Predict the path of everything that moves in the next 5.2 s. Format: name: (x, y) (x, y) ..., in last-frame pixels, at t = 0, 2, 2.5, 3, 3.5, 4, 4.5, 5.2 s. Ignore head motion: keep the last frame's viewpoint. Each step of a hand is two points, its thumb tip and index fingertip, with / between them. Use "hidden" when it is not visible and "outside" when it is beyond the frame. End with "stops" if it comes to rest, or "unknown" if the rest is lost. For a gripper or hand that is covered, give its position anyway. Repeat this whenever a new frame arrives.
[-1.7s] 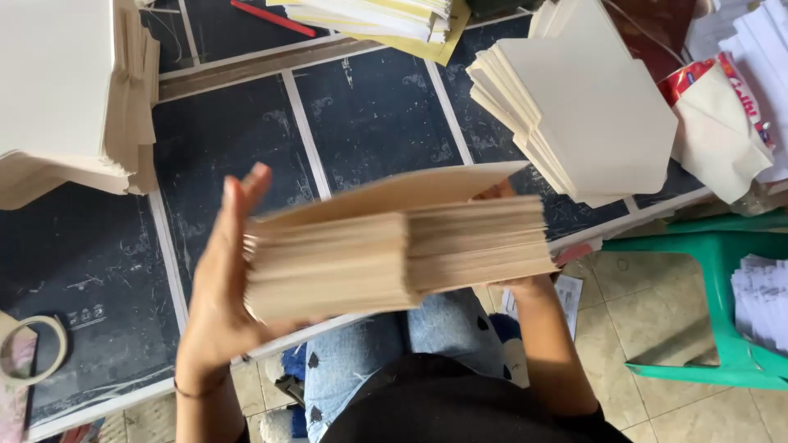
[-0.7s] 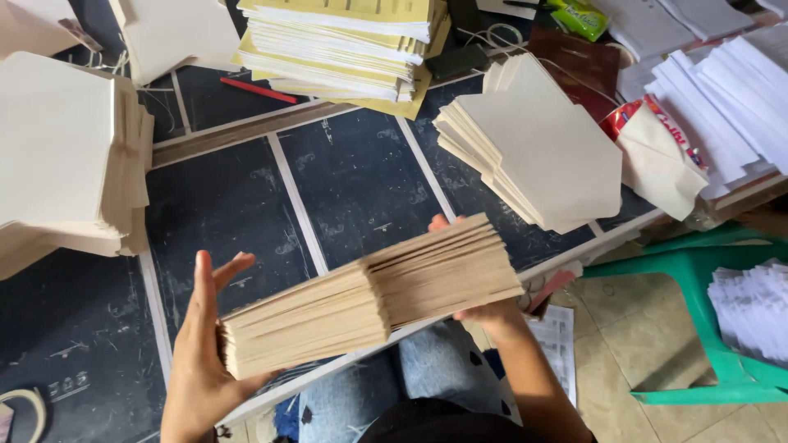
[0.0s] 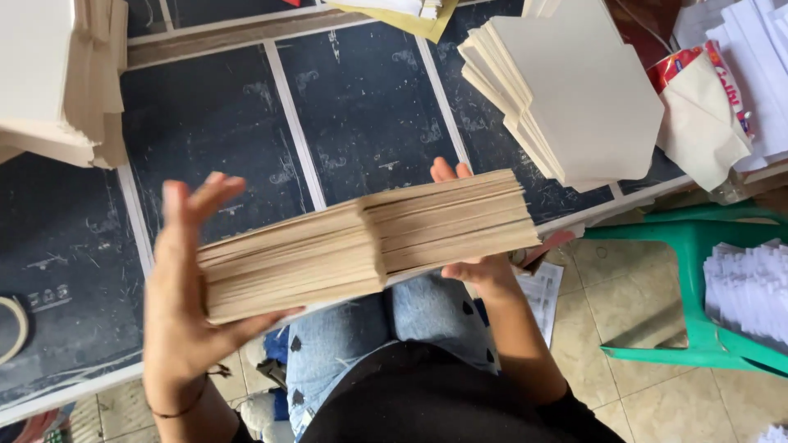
thick stack of cream envelope blanks: (367, 246) (350, 258) (363, 266) (362, 223) (360, 211) (360, 204) (357, 213) (355, 243)
right hand: (449, 268)/(459, 178) (498, 263)/(537, 197) (550, 176)/(563, 179) (403, 319)/(426, 159) (391, 286)/(395, 169) (383, 306)/(394, 188) (395, 284)/(448, 161) (396, 260)/(409, 216)

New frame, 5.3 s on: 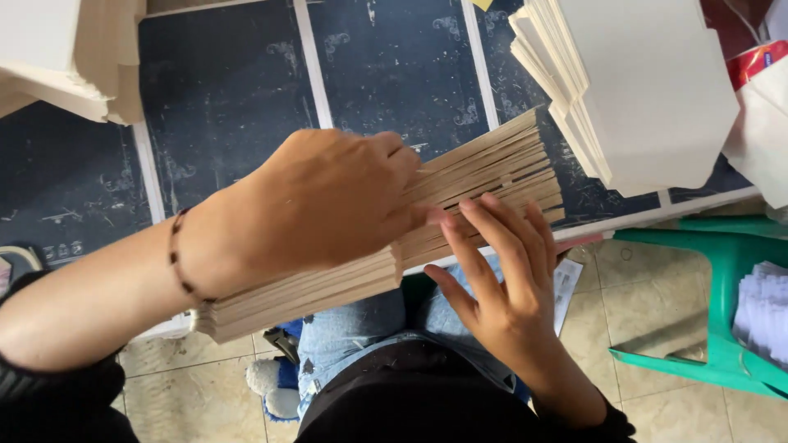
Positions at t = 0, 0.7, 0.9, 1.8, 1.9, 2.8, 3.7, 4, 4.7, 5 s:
thick stack of cream envelope blanks: (388, 246) (394, 264) (396, 267) (390, 257) (392, 258) (391, 284) (394, 250) (392, 224) (395, 262) (380, 269)
left hand: (440, 211)/(387, 187) (453, 194)/(429, 215) (463, 204)/(430, 219) (440, 165)/(385, 195) (442, 166)/(397, 193) (476, 173)/(484, 160) (342, 385)/(319, 197) (320, 274)/(290, 200) (264, 333)/(187, 193) (261, 307)/(141, 186)
right hand: (430, 263)/(448, 222) (460, 273)/(452, 249) (461, 278)/(454, 254) (435, 282)/(456, 208) (436, 288)/(460, 215) (442, 302)/(472, 235) (430, 252)/(464, 175) (458, 250)/(536, 204) (516, 235)/(507, 164) (477, 247)/(461, 177)

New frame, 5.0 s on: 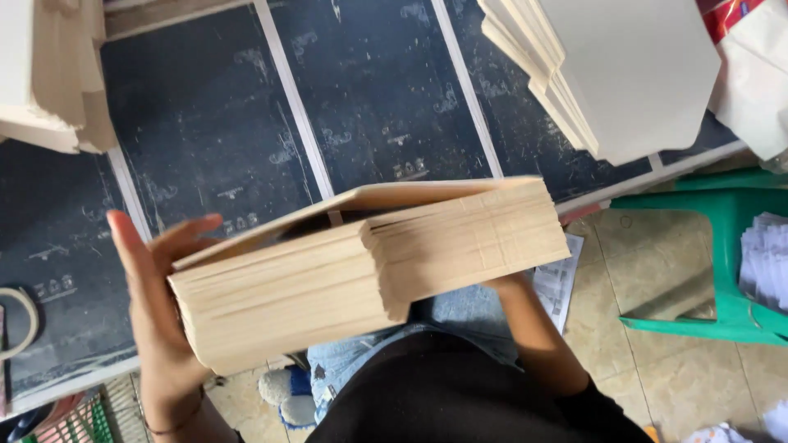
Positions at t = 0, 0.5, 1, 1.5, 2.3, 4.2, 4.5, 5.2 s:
thick stack of cream envelope blanks: (372, 268) (376, 263) (395, 267) (388, 222) (378, 241) (319, 195) (373, 229) (396, 216)
left hand: (255, 321)/(114, 213) (255, 323)/(222, 251) (274, 316)/(236, 237) (289, 290)/(237, 240) (237, 302)/(190, 247) unknown
right hand: (469, 234)/(445, 165) (484, 262)/(485, 159) (468, 332)/(495, 148) (532, 253)/(533, 230) (439, 229)/(432, 209) (420, 213)/(437, 194) (443, 195)/(470, 196) (434, 196)/(465, 201)

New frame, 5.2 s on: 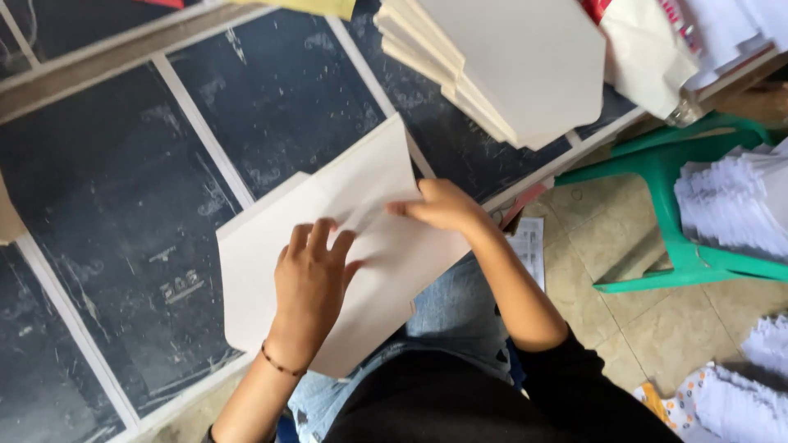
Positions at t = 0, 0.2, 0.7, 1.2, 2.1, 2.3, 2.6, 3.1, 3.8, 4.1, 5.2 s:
thick stack of cream envelope blanks: (345, 240) (338, 246) (334, 241) (331, 245) (337, 246) (337, 242) (332, 247) (326, 265) (335, 248) (342, 246) (312, 265)
thin bunch of creased cream envelope blanks: hidden hidden hidden hidden hidden hidden hidden (351, 240) (289, 263) (296, 265) (316, 254)
left hand: (353, 267)/(349, 238) (350, 270)/(349, 234) (352, 265)/(343, 234) (350, 266)/(342, 234) (361, 260)/(352, 232) (360, 259)/(351, 232) (356, 264)/(346, 236) (355, 264)/(347, 240) (253, 279)/(222, 251) (323, 268)/(301, 235) (330, 284)/(322, 250)
right hand: (377, 212)/(412, 210) (386, 212)/(420, 203) (422, 220)/(426, 202) (414, 217)/(423, 201) (416, 212)/(429, 209) (414, 214)/(431, 212) (424, 211)/(439, 203) (419, 214)/(421, 210) (309, 287)/(300, 235) (332, 273)/(303, 238) (404, 226)/(389, 231)

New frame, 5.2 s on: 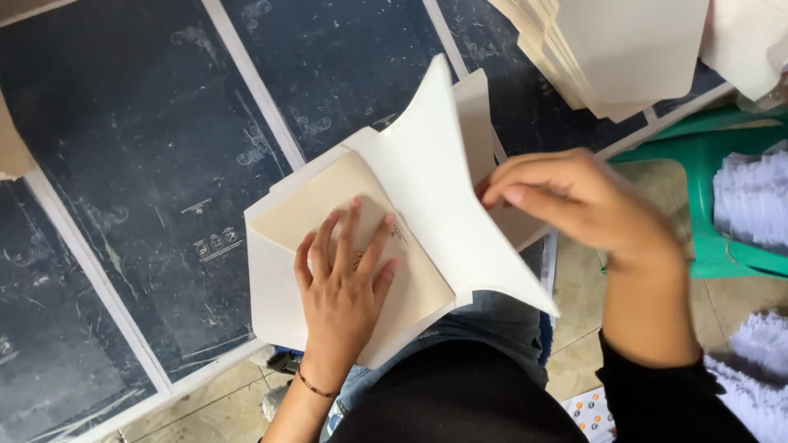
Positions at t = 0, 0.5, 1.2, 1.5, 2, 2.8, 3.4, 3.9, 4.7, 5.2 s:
thick stack of cream envelope blanks: (376, 234) (395, 224) (386, 231) (384, 232) (371, 241) (382, 235) (372, 247) (360, 253) (382, 246) (374, 246)
thin bunch of creased cream envelope blanks: (388, 221) (348, 243) (353, 245) (352, 253) (368, 239) (355, 243) (340, 261) (371, 243) (340, 258) (336, 266)
left hand: (393, 256)/(390, 217) (313, 271)/(263, 236) (388, 280)/(402, 240) (370, 285)/(394, 243) (374, 283)/(392, 242) (394, 264)/(408, 220) (375, 289)/(383, 243) (369, 290)/(380, 246) (396, 293)/(385, 245) (378, 307)/(402, 255)
right hand: (507, 199)/(481, 202) (377, 247)/(365, 197) (489, 193)/(498, 171) (496, 195)/(501, 180) (460, 200)/(444, 164) (484, 193)/(504, 156) (480, 196)/(496, 175) (520, 183)/(494, 181) (417, 232)/(396, 206) (482, 201)/(500, 180)

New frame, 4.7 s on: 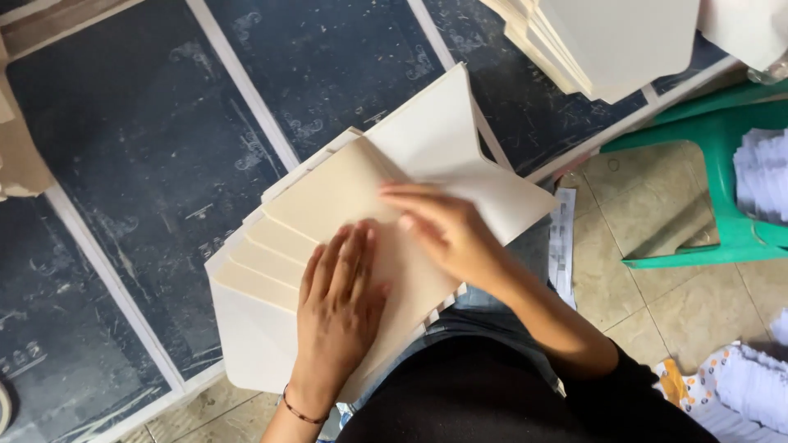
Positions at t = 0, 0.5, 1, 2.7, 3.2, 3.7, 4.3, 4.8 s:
thick stack of cream envelope blanks: (369, 234) (365, 236) (351, 246) (311, 276) (316, 285) (355, 261) (385, 219) (386, 219)
thin bunch of creased cream envelope blanks: (339, 252) (336, 260) (368, 241) (401, 232) (419, 209) (210, 21) (190, 65) (190, 65)
left hand: (386, 279)/(372, 233) (369, 294)/(389, 242) (371, 288)/(384, 242) (357, 298)/(362, 241) (380, 345)/(391, 259) (355, 293)/(334, 258) (390, 254)/(383, 219) (391, 251)/(377, 217)
right hand: (403, 219)/(381, 194) (474, 188)/(490, 165) (485, 180)/(502, 174) (517, 330)/(513, 316) (480, 255)/(487, 211) (356, 33)/outside (462, 175)/(481, 153) (469, 179)/(482, 156)

